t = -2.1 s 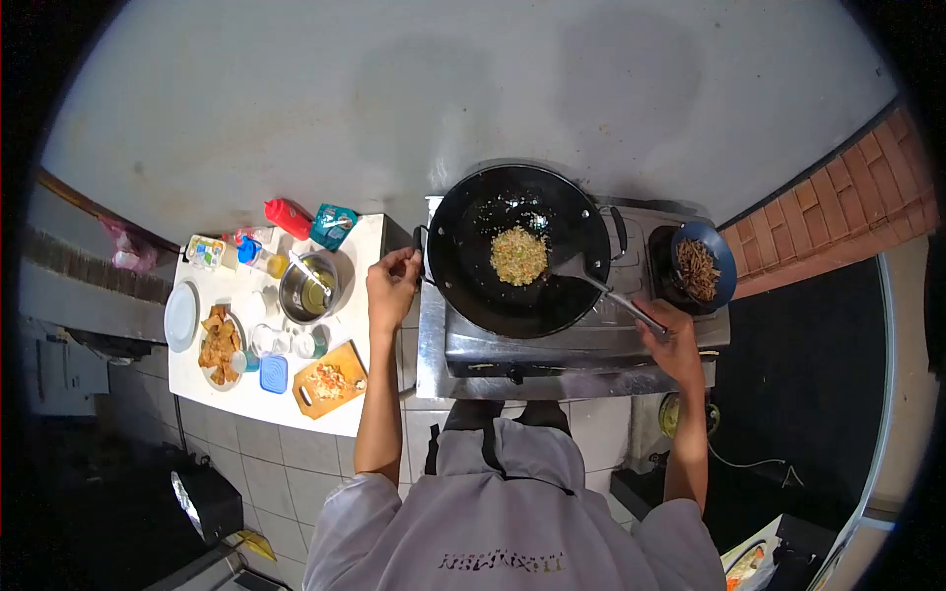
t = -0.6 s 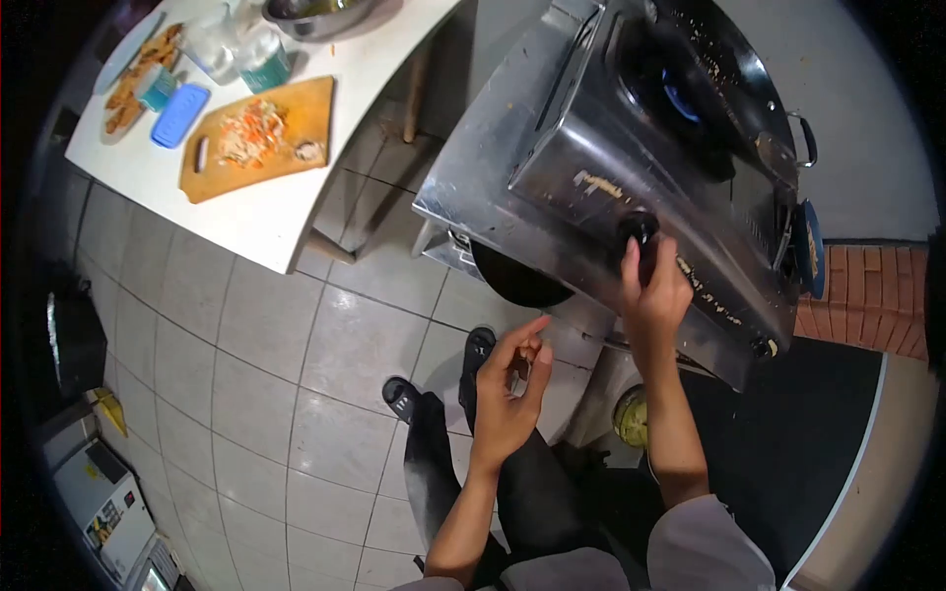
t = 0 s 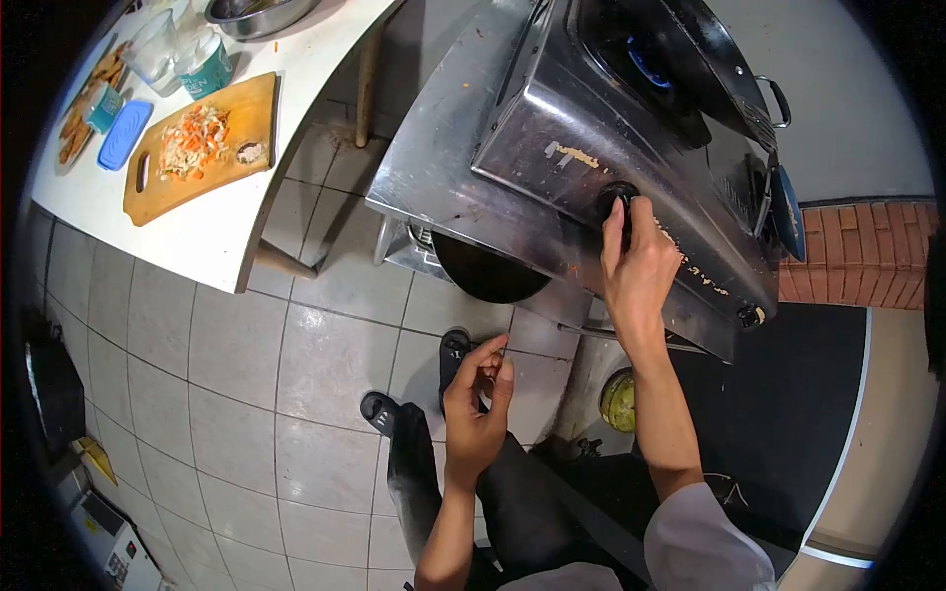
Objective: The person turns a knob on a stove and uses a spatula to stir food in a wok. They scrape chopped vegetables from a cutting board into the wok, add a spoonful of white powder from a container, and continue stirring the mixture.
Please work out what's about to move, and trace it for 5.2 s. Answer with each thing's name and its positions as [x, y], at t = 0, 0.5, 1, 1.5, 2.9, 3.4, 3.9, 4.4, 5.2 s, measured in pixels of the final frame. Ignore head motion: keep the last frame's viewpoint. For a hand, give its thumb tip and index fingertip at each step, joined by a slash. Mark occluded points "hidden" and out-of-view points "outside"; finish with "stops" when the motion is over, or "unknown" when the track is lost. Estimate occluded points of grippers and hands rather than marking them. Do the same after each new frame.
metal slotted spatula: [761, 140] [761, 140] [761, 140] [759, 157] [753, 27] [749, 7] [764, 15] [819, 74] [741, 9]
black stove knob: [619, 202] [622, 204] [650, 203] stops
left hand: [510, 365]/[503, 337] [515, 364]/[508, 336] [599, 29]/[580, 46] outside outside outside outside outside outside
right hand: [618, 203]/[626, 216] [617, 201]/[629, 216] [775, 237]/[784, 232] [773, 222]/[780, 213] [774, 67]/[769, 43] [773, 36]/[767, 18] [785, 43]/[780, 29] [833, 129]/[824, 106] [765, 45]/[760, 27]

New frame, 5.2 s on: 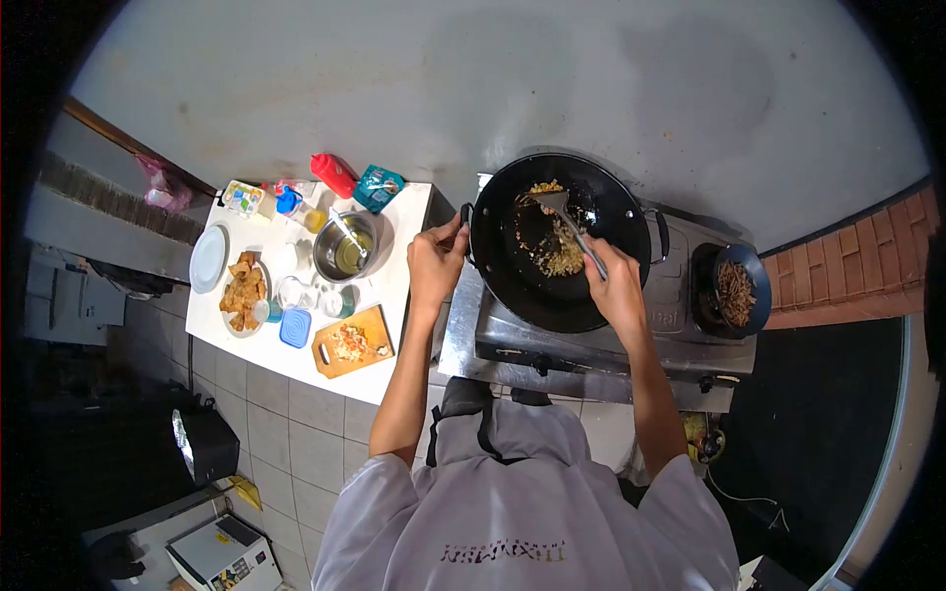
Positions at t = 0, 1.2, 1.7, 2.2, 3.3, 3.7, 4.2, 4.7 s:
metal slotted spatula: [571, 226] [601, 269] [583, 227] [579, 212] [593, 246] [581, 218] [624, 256] [606, 263]
right hand: [588, 252]/[587, 234] [620, 300]/[619, 283] [602, 252]/[600, 233] [599, 239]/[595, 221] [609, 273]/[606, 254] [599, 244]/[596, 224] [648, 285]/[647, 263] [623, 292]/[621, 275]

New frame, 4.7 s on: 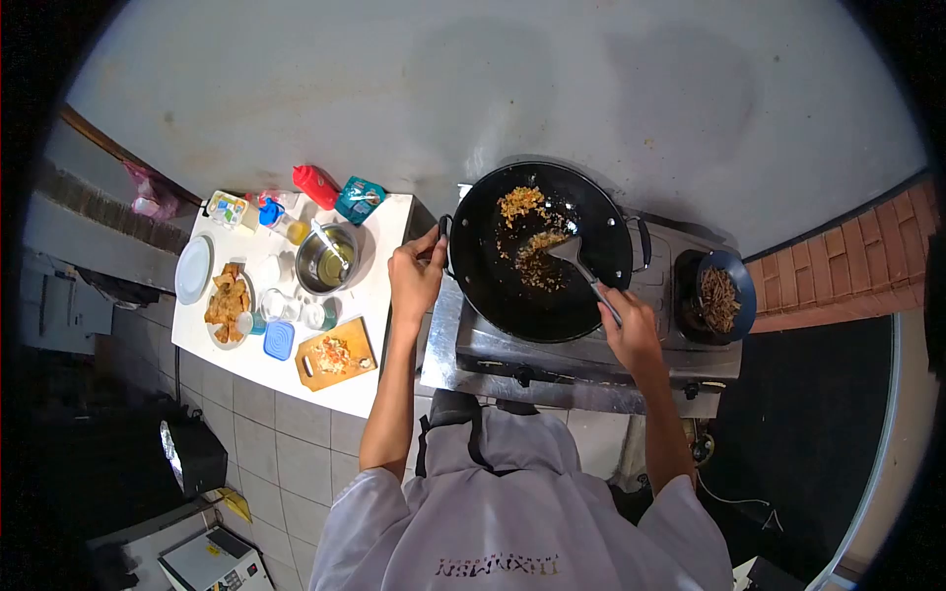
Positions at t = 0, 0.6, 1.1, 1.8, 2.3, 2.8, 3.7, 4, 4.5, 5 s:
metal slotted spatula: [585, 273] [566, 230] [601, 256] [584, 246] [570, 224] [592, 307] [567, 234] [604, 287] [562, 259] [618, 284]
right hand: [602, 303]/[601, 285] [582, 258]/[579, 236] [621, 287]/[619, 265] [600, 275]/[598, 254] [589, 252]/[585, 231] [613, 335]/[611, 313] [586, 258]/[583, 240] [629, 316]/[627, 296] [580, 285]/[577, 265] [640, 322]/[649, 297]

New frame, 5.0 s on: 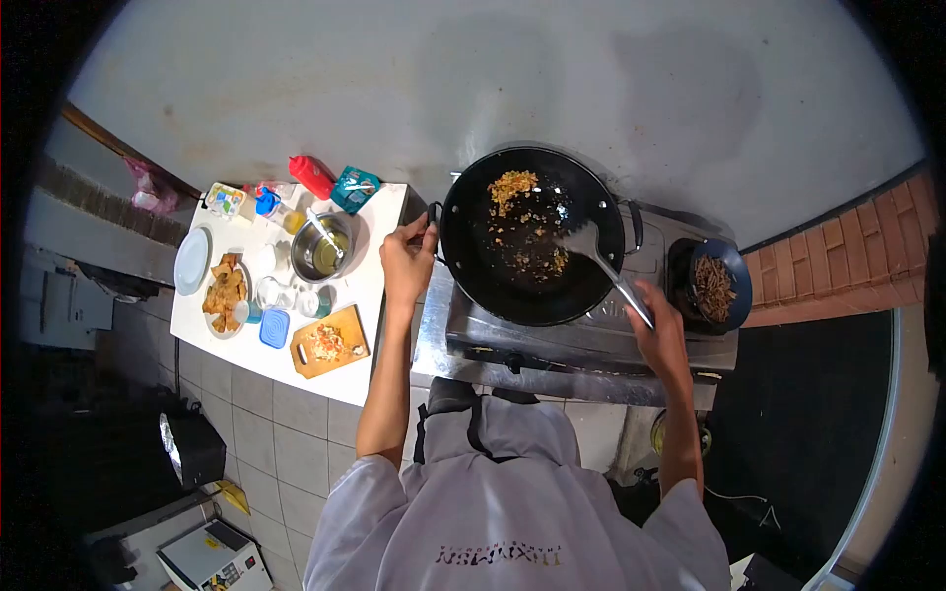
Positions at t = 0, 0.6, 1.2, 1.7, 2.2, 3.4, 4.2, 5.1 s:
metal slotted spatula: [606, 267] [615, 300] [621, 290] stops
wooden cutting board: [328, 341] [328, 341] [328, 341] [333, 344] [347, 346] [502, 263] [485, 234] [370, 277]
chopped cabbage and carrot: [327, 343] [327, 343] [327, 343] [327, 343] [347, 344] [502, 253] [544, 239] [544, 239]
left hand: [432, 223]/[424, 211] [432, 222]/[423, 212] [388, 275]/[386, 265] [302, 367]/[288, 363] [316, 357]/[311, 357] [440, 260]/[428, 259] [458, 227]/[439, 224] [313, 332]/[303, 336]
right hand: [630, 306]/[639, 281] [645, 329]/[652, 315] [585, 361]/[586, 350] [377, 343]/[385, 336] [379, 345]/[389, 343] [499, 265]/[481, 246] [523, 264]/[496, 223] [650, 303]/[652, 289]

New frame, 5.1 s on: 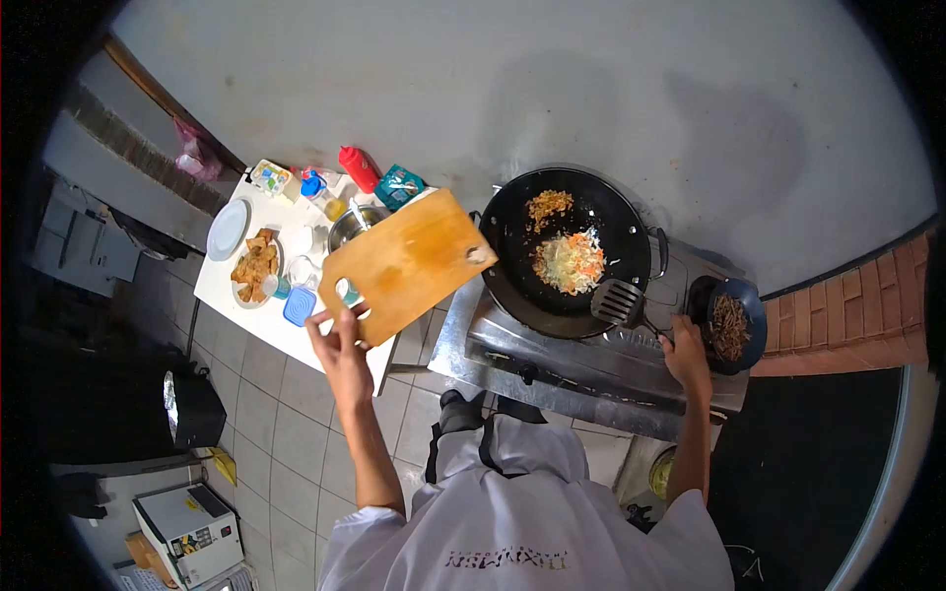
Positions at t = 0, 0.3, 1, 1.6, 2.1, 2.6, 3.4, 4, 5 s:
metal slotted spatula: [643, 319] [651, 315] [637, 320] [641, 285] [602, 254] [574, 262] [630, 275] [610, 254] [587, 243]
wooden cutting board: [406, 266] [345, 335] [366, 335] [354, 340] stops
left hand: [345, 307]/[333, 309] [314, 374]/[308, 377] [350, 364]/[348, 367] [431, 255]/[437, 253] [472, 222]/[465, 220] [436, 216]/[432, 218] [443, 233]/[441, 234] [423, 237]/[428, 239] [425, 247]/[431, 251]
right hand: [666, 332]/[670, 318] [661, 340]/[669, 326] [656, 355]/[670, 341] [679, 279]/[694, 275] [623, 219]/[631, 227] [593, 245]/[601, 247] [647, 241]/[654, 250] [646, 225]/[653, 238] [607, 221]/[615, 226]

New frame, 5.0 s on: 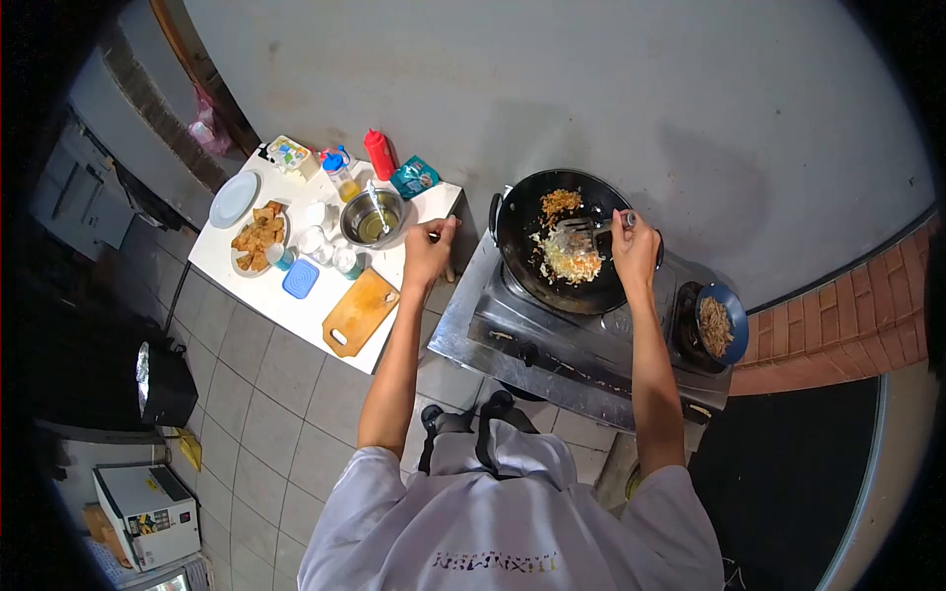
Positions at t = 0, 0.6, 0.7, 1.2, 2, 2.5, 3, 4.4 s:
metal slotted spatula: [597, 230] [586, 243] [585, 243] [586, 244] [583, 247] [583, 250] [576, 257] [592, 234]
left hand: [455, 215]/[457, 222] [447, 218]/[450, 223] [447, 217]/[449, 221] [450, 218]/[452, 222] [452, 218]/[455, 221] [439, 233]/[443, 234] [357, 332]/[328, 329] [355, 342]/[335, 346]
right hand: [618, 210]/[623, 216] [618, 224]/[618, 235] [622, 226]/[621, 238] [612, 229]/[614, 237] [613, 231]/[614, 241] [623, 238]/[619, 249] [627, 240]/[619, 257] [673, 238]/[656, 259]

